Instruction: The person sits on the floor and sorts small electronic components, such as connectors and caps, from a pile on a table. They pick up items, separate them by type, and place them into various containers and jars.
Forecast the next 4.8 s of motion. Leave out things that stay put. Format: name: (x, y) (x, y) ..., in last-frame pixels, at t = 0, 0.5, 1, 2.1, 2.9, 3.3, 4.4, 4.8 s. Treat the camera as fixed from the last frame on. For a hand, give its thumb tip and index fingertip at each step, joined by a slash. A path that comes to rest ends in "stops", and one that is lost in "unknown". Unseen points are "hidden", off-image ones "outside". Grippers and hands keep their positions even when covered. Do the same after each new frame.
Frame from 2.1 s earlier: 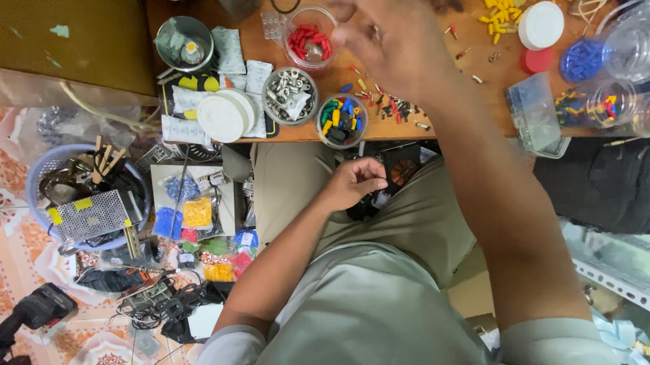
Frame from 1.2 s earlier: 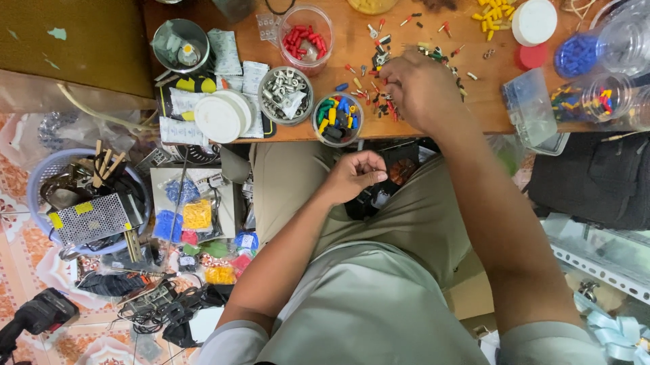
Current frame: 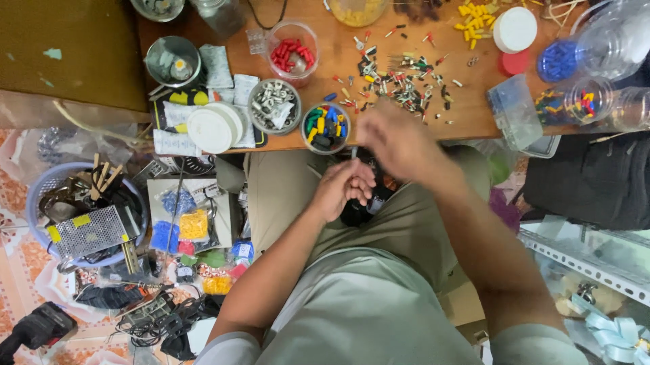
small red insulated connector: hidden hidden hidden hidden (432, 105) (437, 122) (453, 165) hidden
left hand: (358, 162)/(372, 175) (353, 154)/(369, 172) (351, 154)/(362, 159) (352, 150)/(360, 159) (391, 159)/(401, 163) (428, 148)/(432, 149) (446, 164)/(446, 158) (439, 160)/(435, 159)
right hand: (363, 133)/(366, 132) (407, 118)/(407, 107) (380, 111)/(379, 105) (461, 20)/(460, 29) (440, 94)/(437, 101) (441, 129)/(441, 142) (465, 154)/(455, 166) (460, 152)/(458, 155)

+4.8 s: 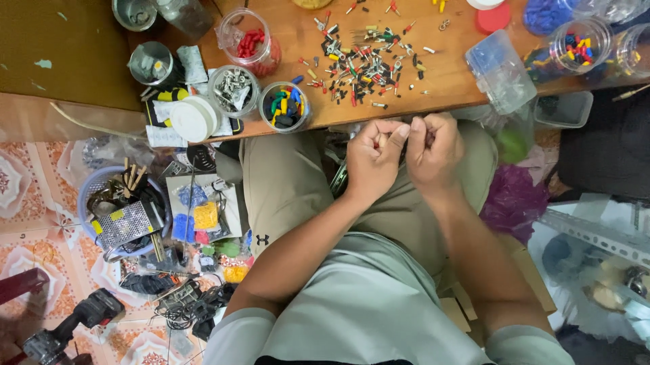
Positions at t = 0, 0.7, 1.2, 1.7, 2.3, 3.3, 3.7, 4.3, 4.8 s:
bunch of small red connector caps: (377, 145) (381, 144) (386, 142) hidden hidden hidden (354, 154) (381, 147) (455, 109)
left hand: (403, 130)/(401, 129) (409, 132)/(409, 132) (414, 129)/(414, 132) (386, 134)/(392, 143) (365, 141)/(362, 159) (375, 143)/(365, 165) (357, 135)/(376, 142) (359, 120)/(413, 125) (438, 162)/(468, 146)
right hand: (423, 119)/(424, 123) (444, 118)/(438, 133) (432, 126)/(428, 125) (444, 82)/(449, 79) outside (352, 101)/(348, 91) (351, 117)/(351, 112) (459, 132)/(441, 127) (469, 151)/(435, 140)

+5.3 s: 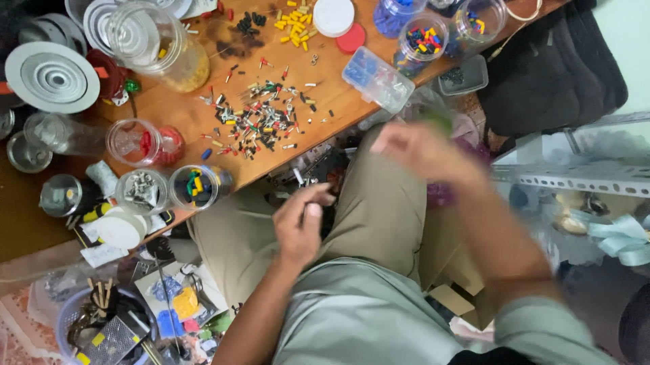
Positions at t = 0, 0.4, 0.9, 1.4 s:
bunch of small red connector caps: (397, 73) (432, 32) hidden hidden
left hand: (312, 204)/(327, 186) (286, 201)/(302, 198) (292, 192)/(300, 192) (300, 192)/(306, 192)
right hand: (380, 138)/(378, 145) (440, 30)/(433, 23) (320, 127)/(315, 115) (286, 150)/(285, 145)

